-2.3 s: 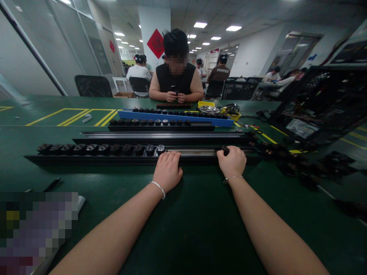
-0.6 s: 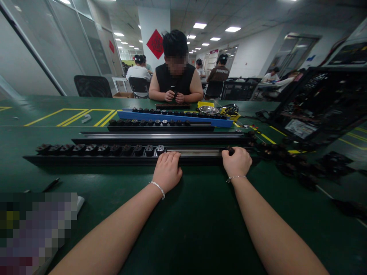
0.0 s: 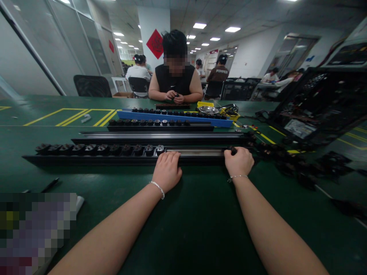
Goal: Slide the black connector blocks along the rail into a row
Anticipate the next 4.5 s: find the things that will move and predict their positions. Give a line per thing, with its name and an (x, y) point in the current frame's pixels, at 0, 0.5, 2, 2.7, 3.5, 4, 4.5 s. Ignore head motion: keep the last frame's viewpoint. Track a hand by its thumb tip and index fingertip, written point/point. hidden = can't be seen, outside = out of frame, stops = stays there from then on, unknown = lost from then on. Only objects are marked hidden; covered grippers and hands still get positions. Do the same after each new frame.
black connector block: (233, 151) (236, 151) (243, 151) (246, 152) (249, 152) (252, 152) (255, 152)
right hand: (230, 152)/(233, 150) (232, 151)/(235, 150) (239, 152)/(242, 150) (241, 152)/(244, 150) (245, 152)/(248, 150) (247, 152)/(252, 150) (251, 152)/(254, 150)

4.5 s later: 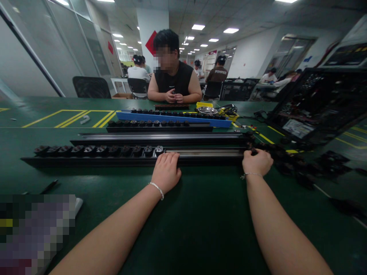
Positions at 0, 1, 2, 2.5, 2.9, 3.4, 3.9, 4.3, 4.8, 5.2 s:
black connector block: (254, 152) (262, 153) (278, 162) (285, 166) hidden hidden hidden hidden hidden hidden
black connector block: (159, 150) (159, 150) (159, 150) (159, 150) (161, 150) (160, 150) (163, 150) (165, 150) (168, 151) (170, 151)
left hand: (178, 167)/(181, 155) (178, 167)/(181, 155) (178, 167)/(180, 155) (178, 166)/(180, 154) (166, 154)/(160, 147) (163, 153)/(158, 149) (165, 153)/(161, 149) (167, 153)/(163, 149) (169, 153)/(167, 149) (170, 153)/(167, 148)
right hand: (249, 152)/(253, 150) (258, 152)/(261, 151) unknown

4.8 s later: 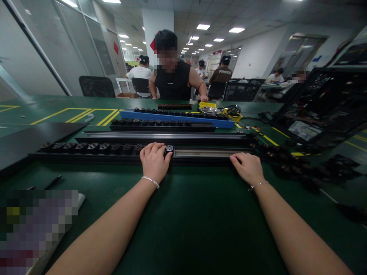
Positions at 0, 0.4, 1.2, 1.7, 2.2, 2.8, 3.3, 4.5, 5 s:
black connector block: (169, 150) (171, 150) (174, 150) (176, 150) (178, 151) (181, 151) (183, 151) (187, 150) (189, 150)
left hand: (171, 152)/(168, 148) (171, 152)/(169, 148) (173, 154)/(170, 152) (174, 155)/(171, 152) (174, 156)/(173, 153) (176, 158)/(177, 154) (177, 159)/(179, 155) (179, 164)/(183, 154) (180, 165)/(184, 154)
right hand: (231, 157)/(231, 159) (231, 157)/(231, 159) (231, 157)/(231, 159) (231, 157)/(231, 159) (231, 157)/(231, 159) (231, 157)/(231, 159) (230, 157)/(231, 159) (230, 156)/(228, 158) (197, 154)/(196, 147)

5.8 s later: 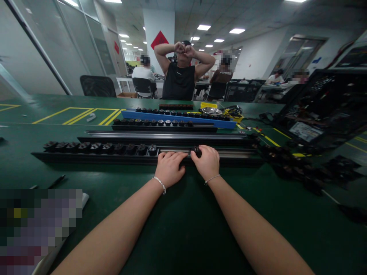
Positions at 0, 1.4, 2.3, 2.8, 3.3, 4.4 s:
black connector block: (197, 150) (210, 151) (217, 151) (219, 153) (218, 153) (223, 153)
right hand: (194, 152)/(196, 150) (207, 151)/(209, 152) (213, 152)/(214, 152) (214, 152)/(216, 151) (214, 152)/(216, 150) (219, 152)/(221, 151)

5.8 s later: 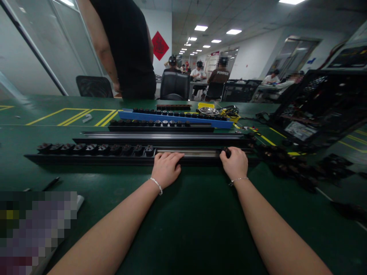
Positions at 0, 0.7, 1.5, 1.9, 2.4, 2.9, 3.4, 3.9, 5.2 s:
black connector block: (227, 152) (228, 153) (234, 152) (237, 152) (242, 152) (246, 152) (249, 152) (253, 153) (263, 154)
right hand: (224, 152)/(225, 151) (223, 152)/(228, 153) (229, 152)/(234, 152) (231, 152)/(236, 153) (236, 152)/(242, 153) (240, 152)/(245, 153) (243, 152)/(249, 152) (247, 152)/(252, 152) (257, 153)/(263, 153)

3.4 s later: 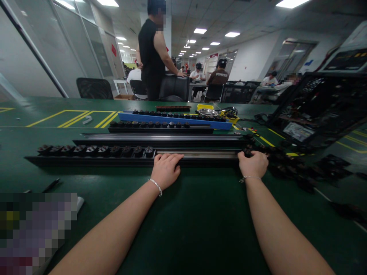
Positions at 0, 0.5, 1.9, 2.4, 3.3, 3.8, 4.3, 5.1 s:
black connector block: (248, 153) (252, 154) (262, 155) (266, 156) (273, 164) (268, 158) hidden hidden
black connector block: (149, 151) (149, 151) (149, 151) (149, 151) (149, 151) (153, 152) (156, 151) (161, 151)
left hand: (178, 165)/(184, 157) (178, 165)/(184, 157) (178, 165)/(184, 157) (178, 165)/(183, 156) (176, 161)/(180, 153) (159, 153)/(155, 147) (155, 152)/(152, 145) (165, 152)/(160, 146)
right hand: (242, 153)/(248, 153) (246, 153)/(251, 153) (255, 154)/(262, 154) (259, 154)/(267, 155) (267, 165)/(275, 162) (263, 159)/(265, 151) (230, 163)/(229, 158) (229, 162)/(229, 159)

